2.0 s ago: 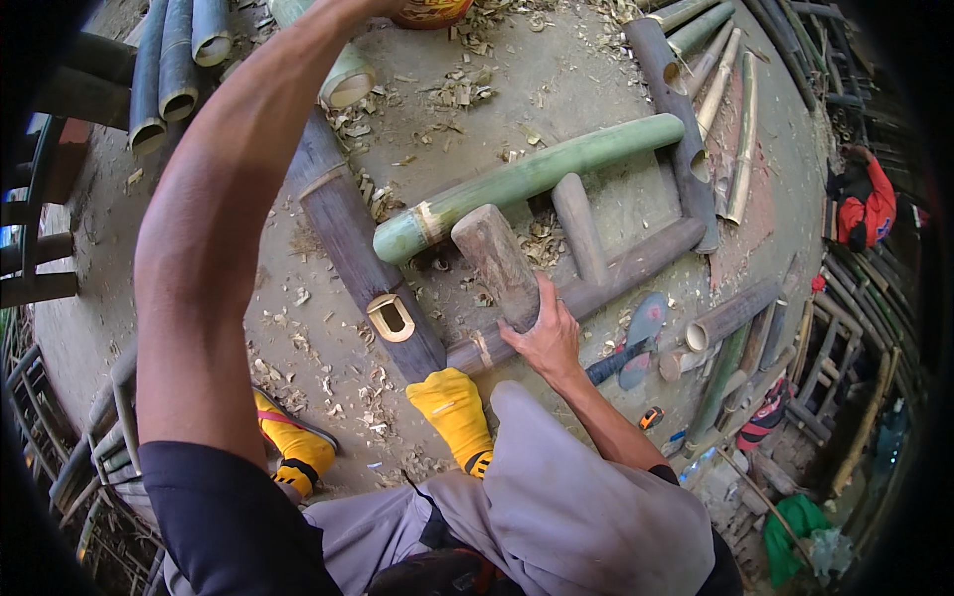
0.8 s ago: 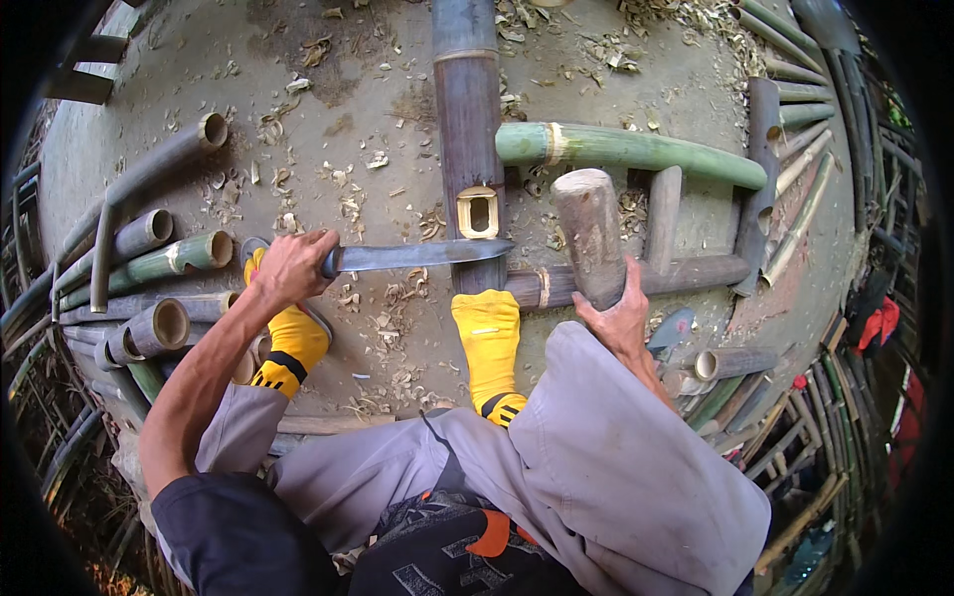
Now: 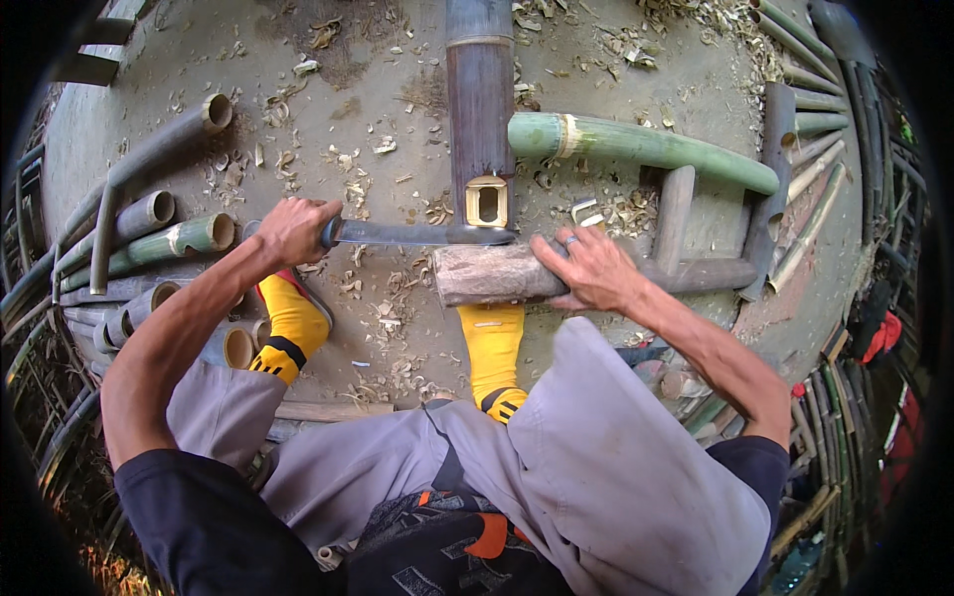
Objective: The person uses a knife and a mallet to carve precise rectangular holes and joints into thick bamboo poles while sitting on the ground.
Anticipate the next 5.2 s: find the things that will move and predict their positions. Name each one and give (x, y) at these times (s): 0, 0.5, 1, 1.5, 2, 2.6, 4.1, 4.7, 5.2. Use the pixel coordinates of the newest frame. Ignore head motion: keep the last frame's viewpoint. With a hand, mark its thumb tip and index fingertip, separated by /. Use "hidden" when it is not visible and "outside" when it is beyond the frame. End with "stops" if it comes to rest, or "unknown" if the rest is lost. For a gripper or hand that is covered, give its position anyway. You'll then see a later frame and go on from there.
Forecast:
wooden mallet: (510, 274) (476, 384) (495, 257) (466, 377) (622, 187) (567, 230) (545, 294) (502, 242) (559, 185)
long straight knife: (400, 234) (400, 232) (402, 226) (401, 227) (361, 63) (400, 193) (409, 226) (399, 215) (396, 101)
left hand: (318, 240)/(326, 220) (320, 239)/(326, 218) (320, 235)/(325, 216) (318, 228)/(327, 206) (323, 147)/(322, 132) (339, 215)/(329, 205) (331, 227)/(336, 211) (328, 221)/(335, 203) (342, 189)/(341, 173)
right hand: (556, 287)/(535, 242) (535, 344)/(496, 341) (539, 281)/(528, 236) (525, 328)/(501, 316) (604, 235)/(645, 181) (582, 278)/(611, 196) (580, 319)/(580, 290) (559, 272)/(493, 253) (576, 257)/(608, 172)

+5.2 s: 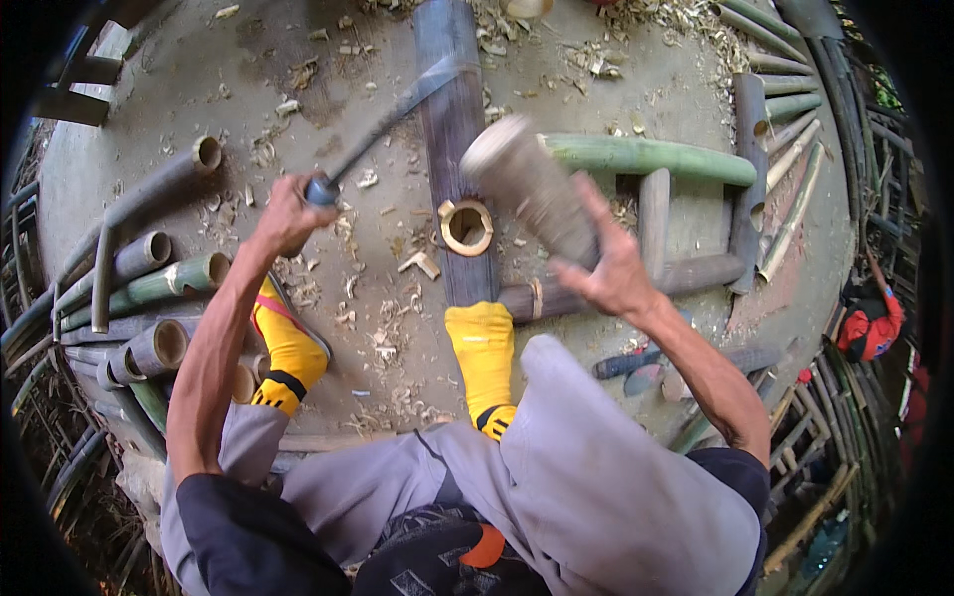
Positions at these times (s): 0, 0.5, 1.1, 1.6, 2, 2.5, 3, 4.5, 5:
wooden mallet: (537, 201) (605, 220) (582, 263) (528, 246) (575, 220) (523, 260) stops
long straight knife: (376, 134) (392, 223) (378, 266) (396, 235) (586, 134) (685, 215) stops
small pale bamboo piece: hidden hidden hidden hidden hidden hidden hidden (643, 345) (639, 390)
left hand: (331, 221)/(329, 206) (328, 251)/(331, 228) (320, 261)/(320, 242) (342, 274)/(339, 257) (583, 271)/(564, 228) (450, 169)/(428, 133) (479, 123)/(413, 86) (446, 112)/(417, 88) unknown
right hand: (558, 269)/(580, 182) (583, 274)/(629, 196) (579, 299)/(611, 223) (550, 311)/(570, 234) (569, 307)/(610, 242) (671, 275)/(689, 262) (429, 41)/(434, 24) (626, 356)/(654, 340) (628, 393)/(650, 391)

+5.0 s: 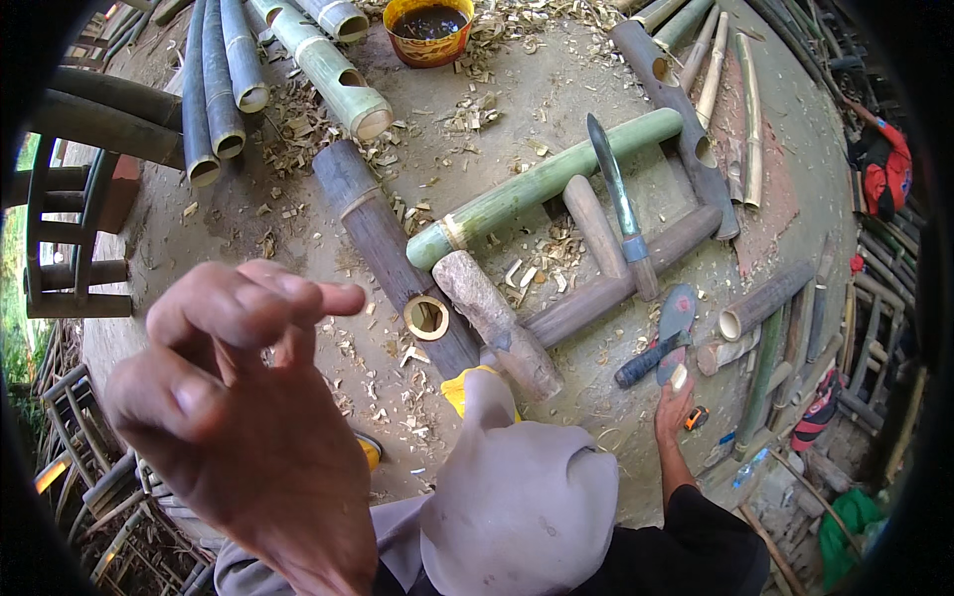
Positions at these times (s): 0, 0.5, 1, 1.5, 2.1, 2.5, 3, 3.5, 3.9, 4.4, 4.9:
wooden mallet: (495, 322) (495, 322) (488, 302) (521, 345) (553, 387) (559, 384) hidden hidden hidden hidden hidden
left hand: outside/(184, 422) outside/(439, 548) (371, 293)/(363, 289) (428, 311)/(415, 314) (424, 303)/(411, 301) (427, 304)/(412, 302) (422, 311)/(413, 317) (423, 314)/(413, 325) (420, 313)/(412, 321) (422, 313)/(412, 318) (412, 316)/(406, 322)
right hand: (668, 385)/(690, 374) (626, 362)/(641, 343) (505, 365)/(531, 315) (553, 408)/(582, 370) (570, 451)/(601, 427) (549, 442)/(579, 422) (507, 351)/(533, 329) (504, 340)/(527, 319) (510, 352)/(531, 330) (520, 364)/(540, 342) (527, 390)/(544, 367)

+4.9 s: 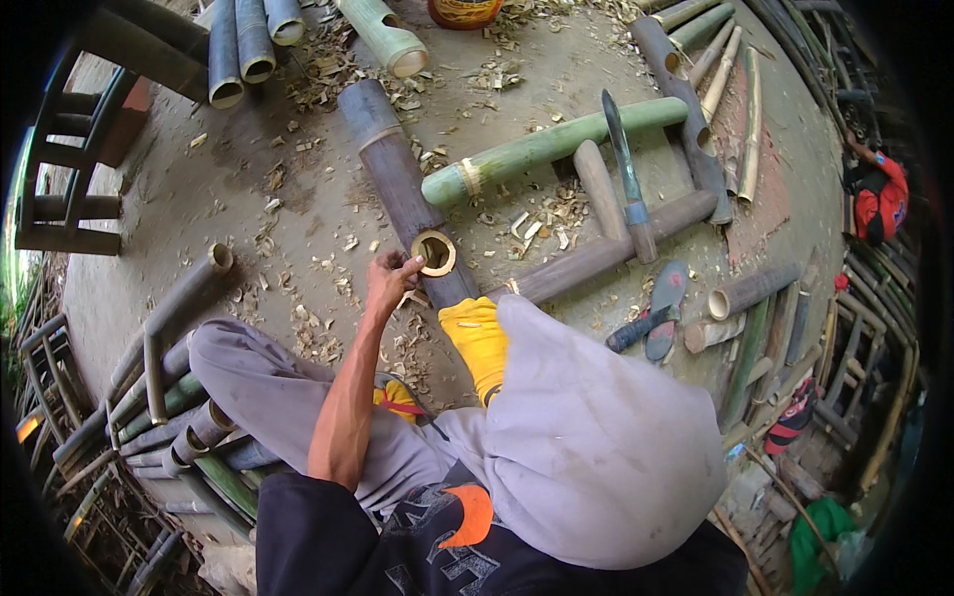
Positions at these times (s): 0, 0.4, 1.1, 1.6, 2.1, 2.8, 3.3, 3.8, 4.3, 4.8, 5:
curved carving knife with dark handle: (641, 328) (641, 328) (641, 328) (647, 223) (594, 238) (512, 262) (495, 274) (492, 311) (462, 205) (495, 267) (484, 309)
left hand: (418, 258)/(410, 266) (423, 255)/(415, 267) (425, 261)/(418, 265) (424, 260)/(417, 265) (426, 267)/(420, 272) (495, 266)/(518, 253) (497, 264)/(520, 265) (482, 281)/(494, 298) (438, 236)/(454, 218) (490, 257)/(514, 258) (476, 287)/(490, 305)
right hand: (521, 351)/(539, 331) (600, 377)/(620, 361) (627, 337)/(642, 342) (627, 253)/(652, 234) outside (557, 288)/(515, 240) (560, 264)/(503, 259) (505, 334)/(489, 291) (469, 218)/(467, 212) (542, 271)/(501, 256) (489, 329)/(491, 306)

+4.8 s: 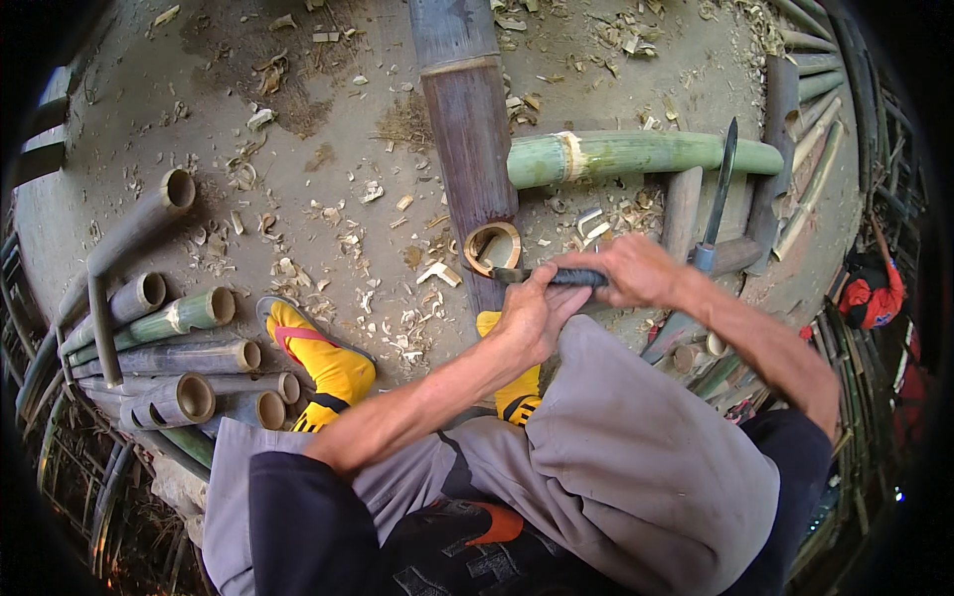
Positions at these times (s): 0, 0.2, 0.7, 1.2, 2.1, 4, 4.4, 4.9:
curved carving knife with dark handle: (555, 277) (523, 313) (540, 246) (557, 262) (544, 201) (393, 290) (482, 330) (421, 310)
left hand: (549, 259)/(571, 263) (519, 284)/(527, 305) (548, 236)/(564, 233) (558, 250)/(560, 255) (548, 294)/(529, 255) (355, 307)/(362, 282) (463, 380)/(450, 352) (382, 338)/(380, 313)
right hand: (599, 291)/(560, 258) (521, 334)/(523, 300) (583, 255)/(562, 224) (575, 281)/(573, 252) (582, 291)/(597, 236) (413, 306)/(386, 271) (481, 345)/(455, 345) (433, 323)/(409, 298)

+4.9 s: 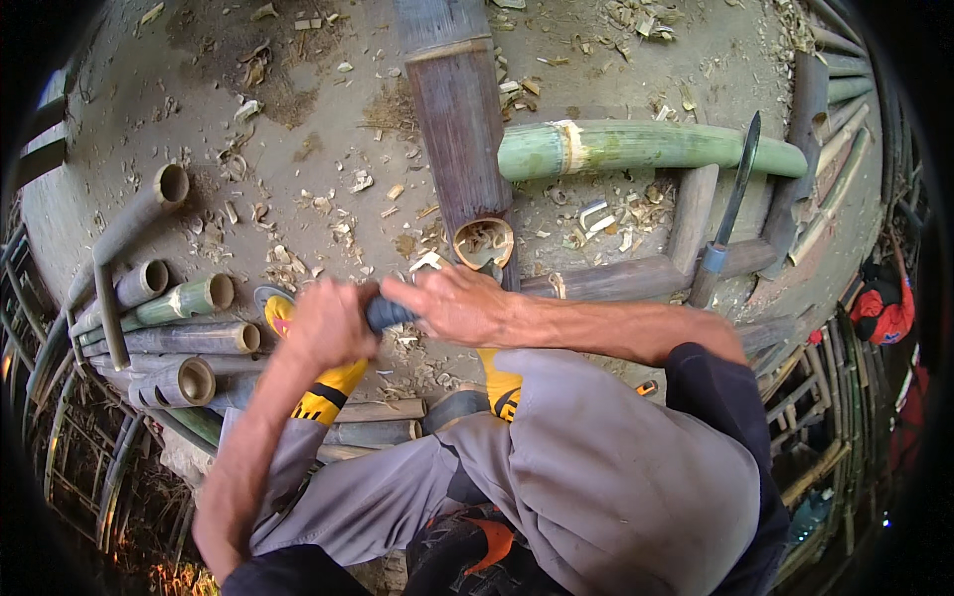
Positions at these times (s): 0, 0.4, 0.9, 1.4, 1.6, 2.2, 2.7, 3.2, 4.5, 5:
curved carving knife with dark handle: (410, 305) (510, 332) outside (749, 50) (614, 282) (562, 280) (520, 305) hidden (533, 179) (546, 248)
left hand: (373, 331)/(371, 305) (503, 366)/(489, 327) (572, 263)/(564, 191) (553, 309)/(569, 270) (565, 302)/(588, 252) (551, 265)/(566, 266) (523, 298)/(515, 290) (553, 309)/(551, 282) (480, 227)/(500, 206) (520, 233)/(547, 231)
right hand: (423, 317)/(400, 293) (522, 351)/(497, 336) outside (720, 86)/(738, 66) (633, 311)/(634, 269) (618, 292)/(589, 258) (532, 344)/(536, 307) outside (531, 204)/(518, 183) (597, 269)/(593, 240)

